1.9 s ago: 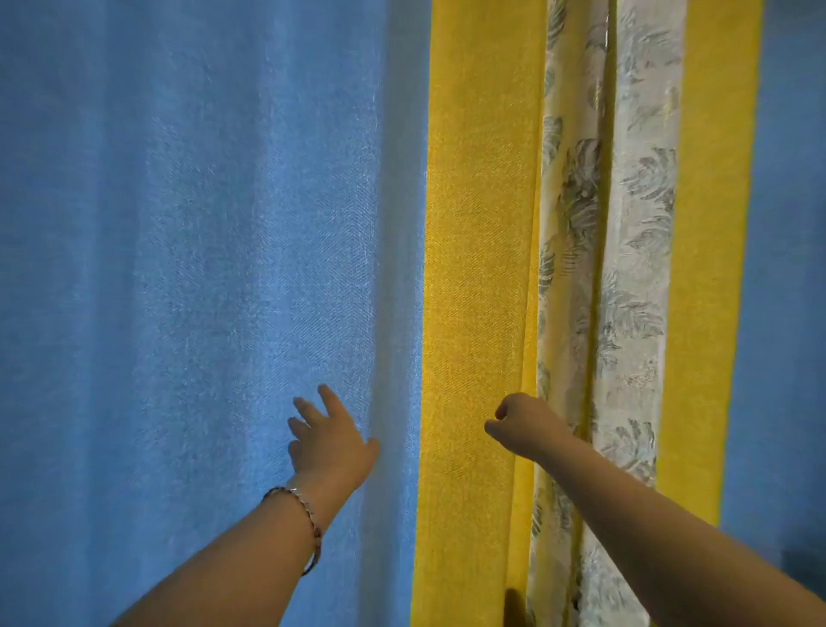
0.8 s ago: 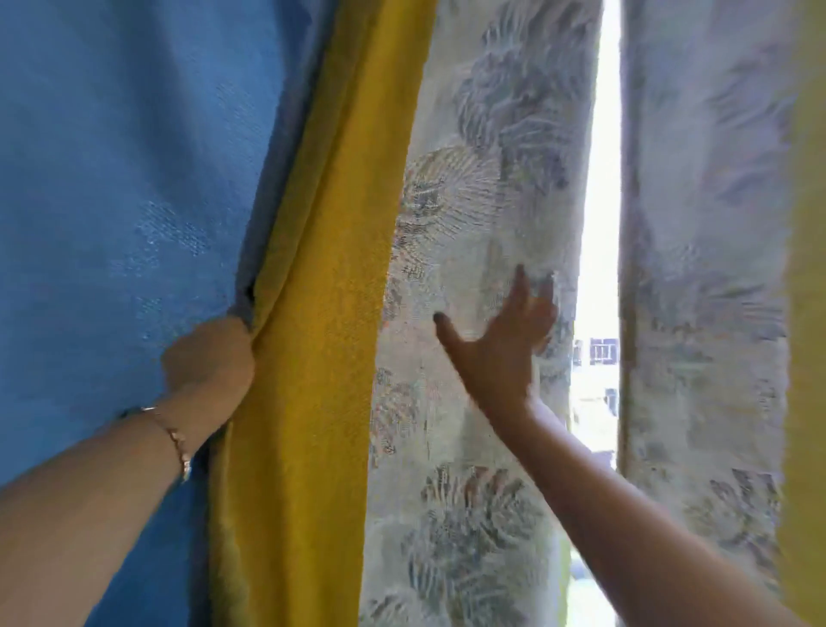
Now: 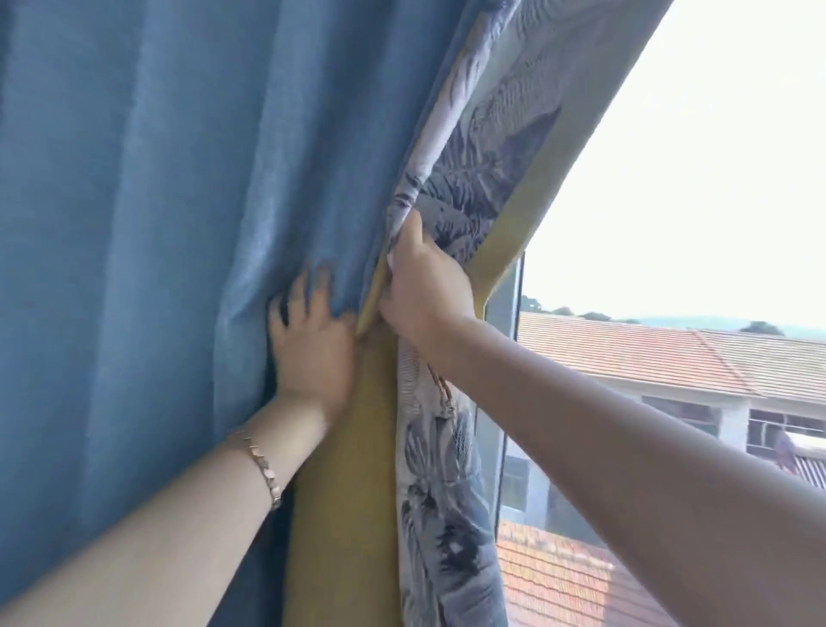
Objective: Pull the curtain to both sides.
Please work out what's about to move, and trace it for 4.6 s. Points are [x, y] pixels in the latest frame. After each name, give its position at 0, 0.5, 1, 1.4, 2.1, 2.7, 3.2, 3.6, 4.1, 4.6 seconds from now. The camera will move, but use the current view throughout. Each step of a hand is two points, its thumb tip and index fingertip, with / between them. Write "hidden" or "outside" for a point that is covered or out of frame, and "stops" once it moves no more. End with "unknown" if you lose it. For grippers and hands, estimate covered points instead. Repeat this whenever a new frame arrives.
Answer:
blue and yellow leaf-print curtain: [284, 291] [106, 228] [60, 262] [81, 307] [97, 285] [23, 249] outside outside outside outside
left hand: [356, 328]/[350, 314] [145, 286]/[151, 280] [93, 323]/[114, 311] [86, 340]/[108, 336] [36, 257]/outside outside outside outside outside outside
right hand: [389, 261]/[395, 230] [173, 255]/[160, 223] [118, 299]/[100, 263] [95, 314]/[125, 311] outside/[7, 384] outside/[29, 229] outside/[2, 199] outside outside outside

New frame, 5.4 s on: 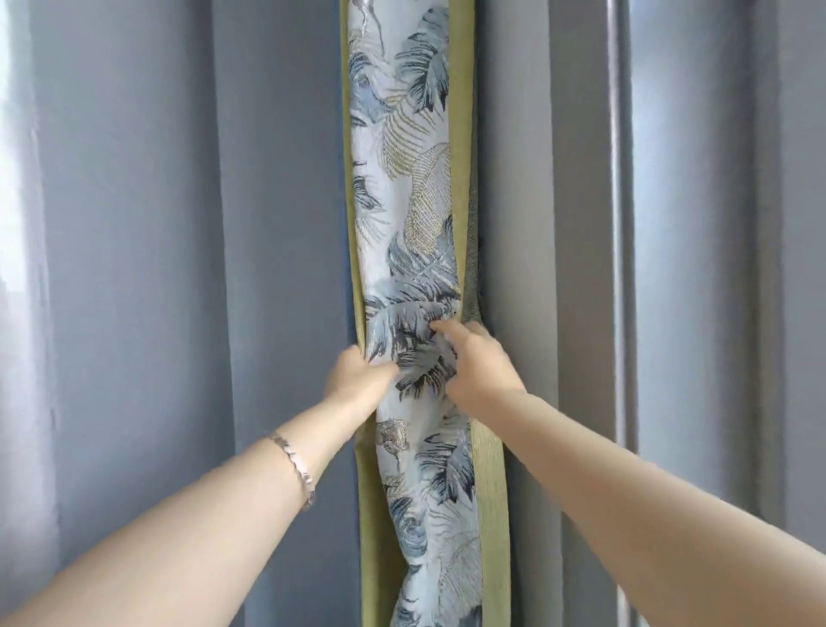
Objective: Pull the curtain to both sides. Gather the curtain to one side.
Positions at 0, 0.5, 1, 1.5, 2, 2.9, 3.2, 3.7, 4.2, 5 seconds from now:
blue and yellow leaf-print curtain: [416, 304] [467, 331] [411, 360] [411, 360] hidden hidden hidden hidden hidden hidden
left hand: [395, 363]/[376, 353] [417, 401]/[345, 387] [615, 581]/[583, 584] unknown
right hand: [462, 377]/[430, 319] [573, 424]/[532, 357] [701, 568]/[667, 554] unknown

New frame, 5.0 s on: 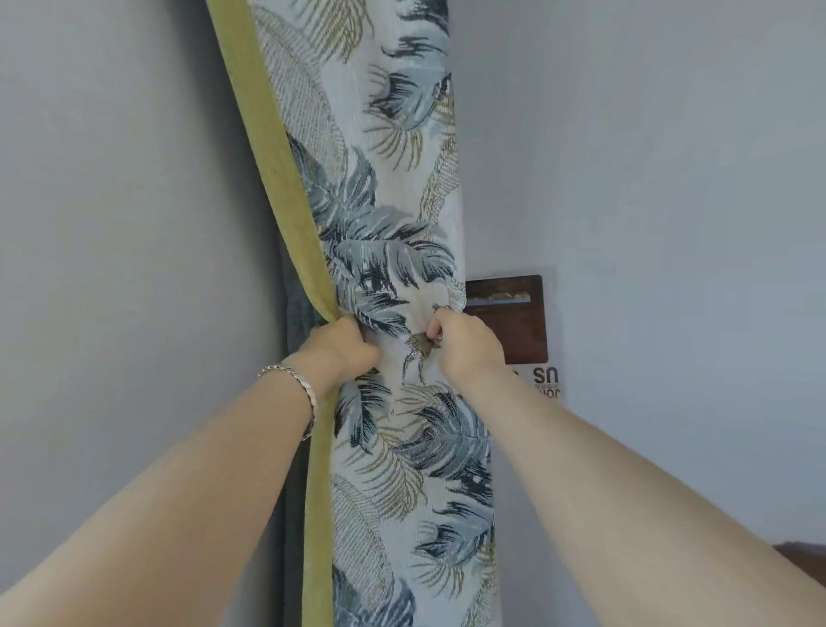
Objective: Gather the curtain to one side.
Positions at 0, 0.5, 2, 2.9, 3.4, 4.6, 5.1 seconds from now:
blue and yellow leaf-print curtain: [394, 310] [363, 341] [219, 236] [414, 255] [413, 295] [343, 369] [343, 369]
left hand: [375, 340]/[362, 347] [331, 381]/[325, 378] [315, 200]/[302, 112] [424, 246]/[418, 218] [409, 286]/[408, 262] [311, 568]/[295, 557] unknown
right hand: [459, 341]/[430, 327] [409, 374]/[392, 373] [307, 269]/[342, 306] [422, 266]/[434, 276] [419, 285]/[428, 299] [455, 574]/[454, 572] unknown

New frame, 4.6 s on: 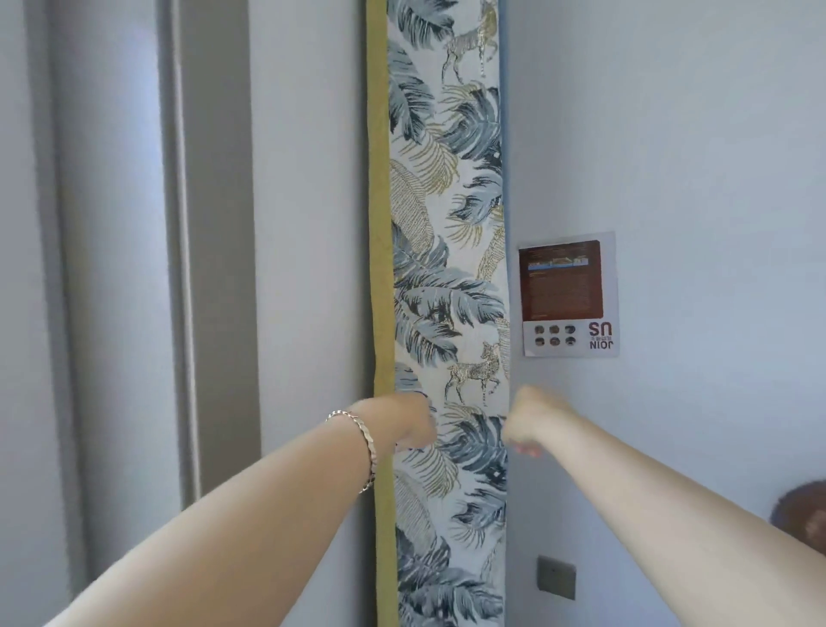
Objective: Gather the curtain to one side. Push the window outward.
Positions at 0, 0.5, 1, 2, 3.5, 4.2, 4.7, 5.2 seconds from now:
white-framed window sash: hidden outside outside outside hidden [199, 493] outside hidden
left hand: [427, 426]/[414, 424] outside unknown
right hand: [518, 431]/[517, 433] outside unknown

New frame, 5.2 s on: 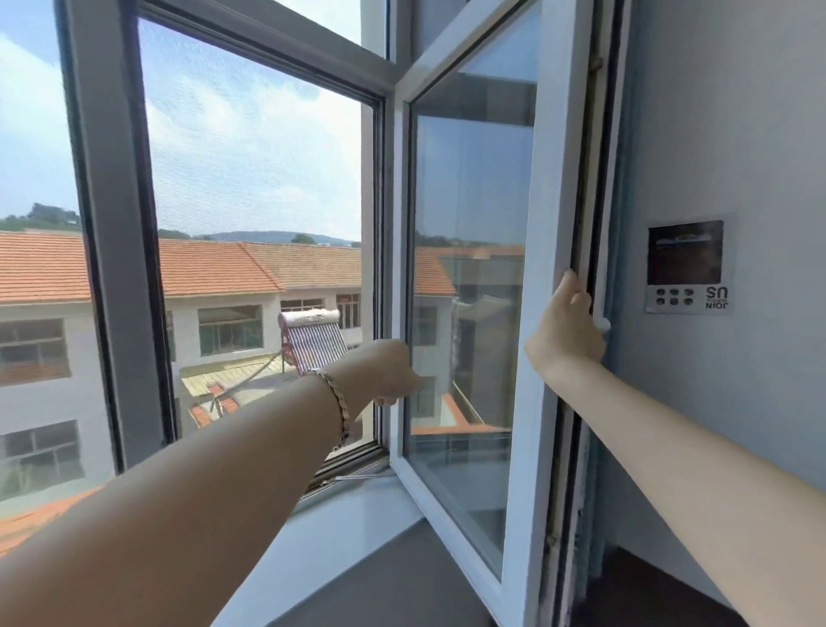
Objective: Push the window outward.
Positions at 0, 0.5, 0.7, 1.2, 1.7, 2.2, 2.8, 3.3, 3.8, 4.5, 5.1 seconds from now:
white-framed window sash: [478, 297] [462, 319] [462, 319] hidden hidden hidden hidden hidden hidden hidden hidden
left hand: [408, 377]/[399, 392] [215, 409]/[206, 427] outside unknown
right hand: [543, 338]/[568, 273] [229, 404]/[230, 411] [36, 456]/[41, 470] unknown

